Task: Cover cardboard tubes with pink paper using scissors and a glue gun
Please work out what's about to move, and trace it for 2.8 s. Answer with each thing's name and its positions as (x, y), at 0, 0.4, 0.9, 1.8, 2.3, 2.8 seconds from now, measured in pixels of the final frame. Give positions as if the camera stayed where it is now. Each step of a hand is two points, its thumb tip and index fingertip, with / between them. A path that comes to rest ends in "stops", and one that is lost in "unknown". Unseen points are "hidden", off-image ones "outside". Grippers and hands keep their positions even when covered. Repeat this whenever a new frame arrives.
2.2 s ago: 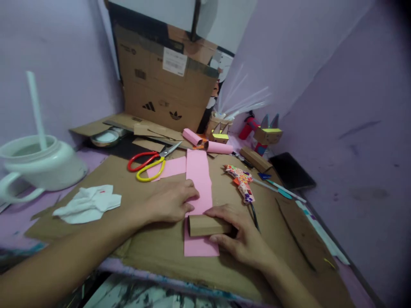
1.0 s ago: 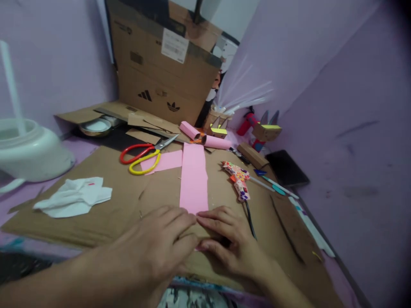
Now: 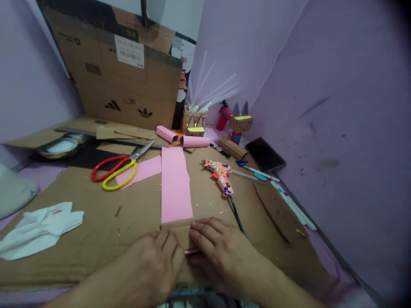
brown cardboard tube: (180, 235) (183, 211) (180, 212) stops
long pink paper strip: (176, 192) (176, 183) (173, 183) stops
left hand: (166, 261)/(176, 255) (169, 215)/(174, 211) (174, 218)/(175, 219) (171, 215)/(175, 216) (168, 218)/(173, 214) (155, 217)/(153, 214)
right hand: (191, 255)/(186, 238) (191, 215)/(186, 217) (187, 216)/(182, 215) (177, 217)/(180, 214) (174, 219)/(180, 212) (178, 215)/(181, 209)

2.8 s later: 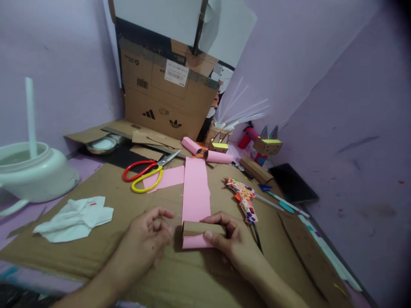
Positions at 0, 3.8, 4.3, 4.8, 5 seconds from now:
brown cardboard tube: (203, 231) hidden (194, 304) (204, 245) (200, 228)
long pink paper strip: (196, 196) (200, 210) (204, 196) (214, 200) (214, 200)
left hand: (181, 229)/(176, 224) (205, 176)/(205, 163) (205, 173)/(202, 155) (202, 221)/(195, 227) (192, 208)/(187, 208)

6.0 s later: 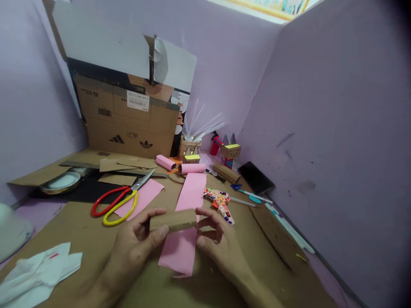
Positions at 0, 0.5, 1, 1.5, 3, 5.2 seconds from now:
brown cardboard tube: (173, 222) (169, 219) (178, 234) (189, 252) (193, 260) (172, 237)
long pink paper strip: (187, 208) (185, 213) (186, 215) (188, 215) (191, 219) (180, 209)
left hand: (167, 226)/(163, 212) (167, 222)/(163, 210) (174, 239)/(174, 225) (176, 292)/(183, 244) (173, 273)/(171, 281) (143, 277)/(156, 267)
right hand: (191, 244)/(194, 214) (183, 272)/(178, 266) (189, 282)/(183, 278) (200, 275)/(192, 280) (202, 282)/(203, 287) (191, 265)/(183, 244)

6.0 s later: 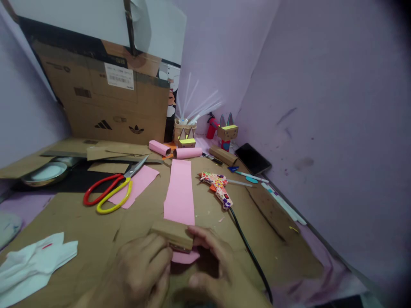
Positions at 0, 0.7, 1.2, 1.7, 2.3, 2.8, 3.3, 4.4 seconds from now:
brown cardboard tube: (173, 235) (176, 239) (207, 219) (181, 250) (187, 251) (178, 252) (170, 254) (176, 256)
long pink paper strip: (180, 202) (180, 204) (177, 214) (178, 207) (181, 209) (187, 206) (193, 207) (180, 207)
left hand: (163, 260)/(173, 268) (150, 272)/(165, 264) (148, 270)/(165, 265) (150, 272)/(161, 277) (155, 267)/(167, 269) unknown
right hand: (189, 274)/(189, 230) (190, 267)/(193, 230) (219, 231)/(208, 198) (180, 276)/(171, 226) (197, 271)/(197, 226) (181, 280)/(189, 220) (206, 283)/(207, 276) (203, 266)/(196, 272)

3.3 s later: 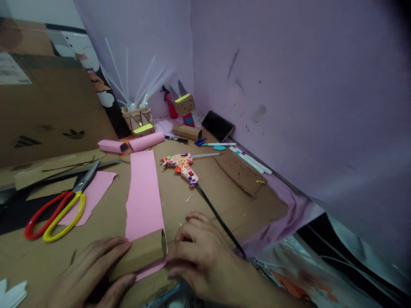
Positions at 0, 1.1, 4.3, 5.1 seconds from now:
brown cardboard tube: (138, 254) (136, 257) (146, 250) (144, 253)
long pink paper strip: (144, 203) (135, 206) (151, 197) (142, 207)
left hand: (127, 272)/(127, 247) (127, 289)/(127, 251) (143, 261)/(144, 236) (110, 271)/(123, 231)
right hand: (170, 271)/(168, 265) (168, 255)/(162, 262) (179, 220)/(163, 205) (145, 256)/(169, 219)

